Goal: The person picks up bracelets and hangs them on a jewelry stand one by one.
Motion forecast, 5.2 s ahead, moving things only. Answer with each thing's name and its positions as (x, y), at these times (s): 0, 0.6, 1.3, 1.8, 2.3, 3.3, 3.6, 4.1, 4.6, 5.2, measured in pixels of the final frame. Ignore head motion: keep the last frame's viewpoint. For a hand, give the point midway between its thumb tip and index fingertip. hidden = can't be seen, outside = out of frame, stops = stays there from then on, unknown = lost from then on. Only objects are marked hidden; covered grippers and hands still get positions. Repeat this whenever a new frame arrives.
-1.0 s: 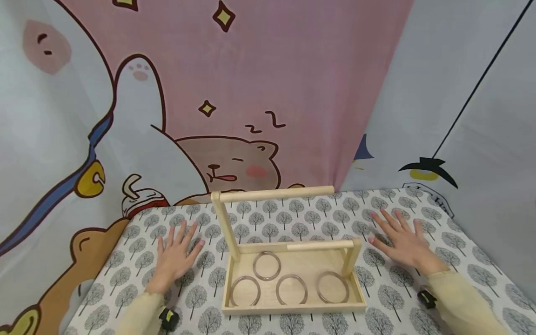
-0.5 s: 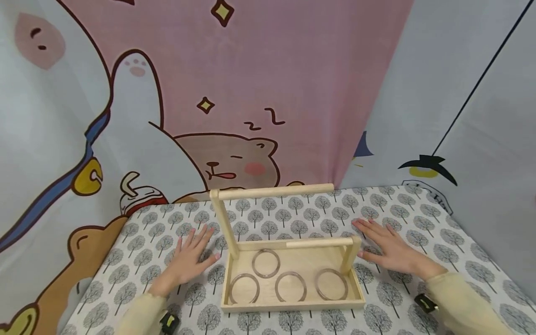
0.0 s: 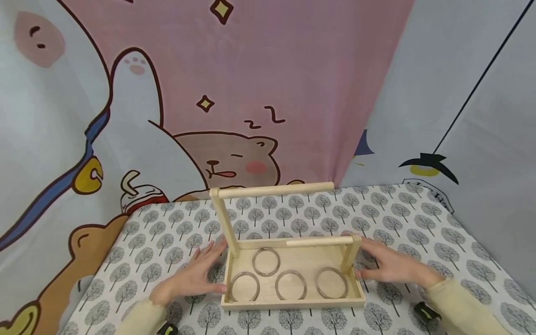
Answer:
wooden jewelry stand: (291, 258) (291, 258) (290, 249) (289, 236) (287, 232) stops
translucent pink bracelet: (266, 262) (266, 262) (266, 254) (266, 241) stops
translucent pink bracelet: (291, 286) (291, 286) (290, 276) (289, 260) (287, 256) (288, 256) (288, 256) (288, 256) (288, 256) hidden
left hand: (232, 263) (232, 277) (234, 267) (237, 251) (237, 246) (246, 246) stops
right hand: (354, 257) (356, 272) (352, 261) (349, 246) (348, 242) (330, 255) (304, 253) (284, 244) (271, 234) (268, 237)

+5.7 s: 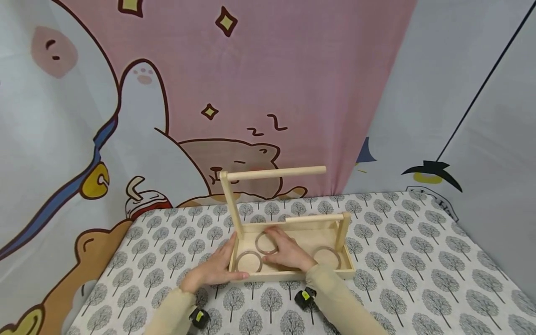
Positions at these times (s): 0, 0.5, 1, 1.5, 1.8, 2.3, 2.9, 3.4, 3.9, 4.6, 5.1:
translucent pink bracelet: (268, 243) (268, 244) (269, 247) (269, 248) (270, 248) (264, 246) (256, 243) (247, 241) (246, 233) (263, 219) (278, 206)
right hand: (269, 244) (269, 244) (269, 245) (272, 246) (272, 246) (266, 244) (258, 240) (247, 241) (246, 234) (265, 219) (283, 206)

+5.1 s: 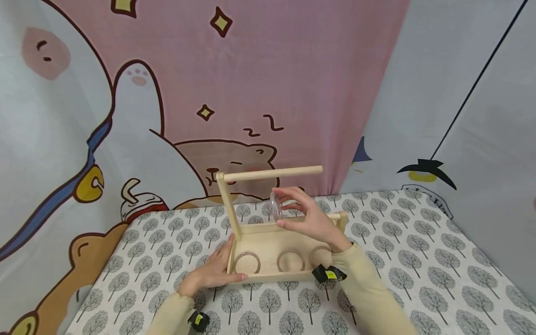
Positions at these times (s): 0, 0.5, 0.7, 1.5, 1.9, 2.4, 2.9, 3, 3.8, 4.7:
translucent pink bracelet: (276, 207) (300, 201) (309, 199) (327, 186) (329, 181) (325, 173) (316, 170) (314, 170) (296, 174) (276, 178)
right hand: (281, 207) (305, 201) (315, 199) (334, 186) (336, 180) (331, 173) (322, 172) (319, 172) (301, 175) (281, 178)

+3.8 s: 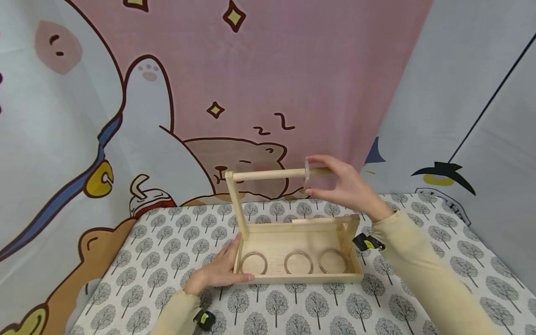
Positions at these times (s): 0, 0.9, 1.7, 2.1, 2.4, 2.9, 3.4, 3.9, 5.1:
translucent pink bracelet: (307, 175) (287, 179) (267, 179) (258, 179) (256, 180) stops
right hand: (313, 176) (291, 179) (272, 180) (263, 181) (262, 182) (262, 182) (262, 181) (265, 179) (282, 210)

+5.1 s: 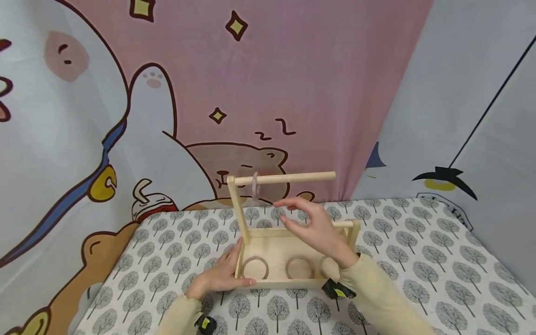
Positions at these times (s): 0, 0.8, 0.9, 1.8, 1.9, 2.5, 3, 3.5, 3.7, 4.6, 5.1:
translucent pink bracelet: (300, 270) (300, 270) (300, 270) (300, 270) (298, 270) (296, 268) (287, 264) (285, 262) (285, 263) (282, 262) (282, 266)
right hand: (283, 214) (288, 250) (288, 252) (301, 270) (304, 269) (302, 266) (290, 263) (283, 260) stops

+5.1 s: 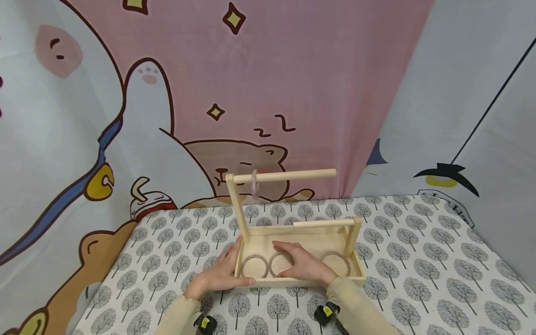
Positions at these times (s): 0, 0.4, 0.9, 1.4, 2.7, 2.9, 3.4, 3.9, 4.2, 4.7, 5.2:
translucent pink bracelet: (282, 265) (283, 266) (283, 260) (278, 255) (266, 235) (271, 231) (292, 211) (312, 200) (322, 203) (336, 200) (340, 181)
right hand: (281, 260) (283, 264) (283, 260) (274, 251) (267, 233) (272, 229) (294, 210) (314, 199) (325, 204) (339, 200) (344, 180)

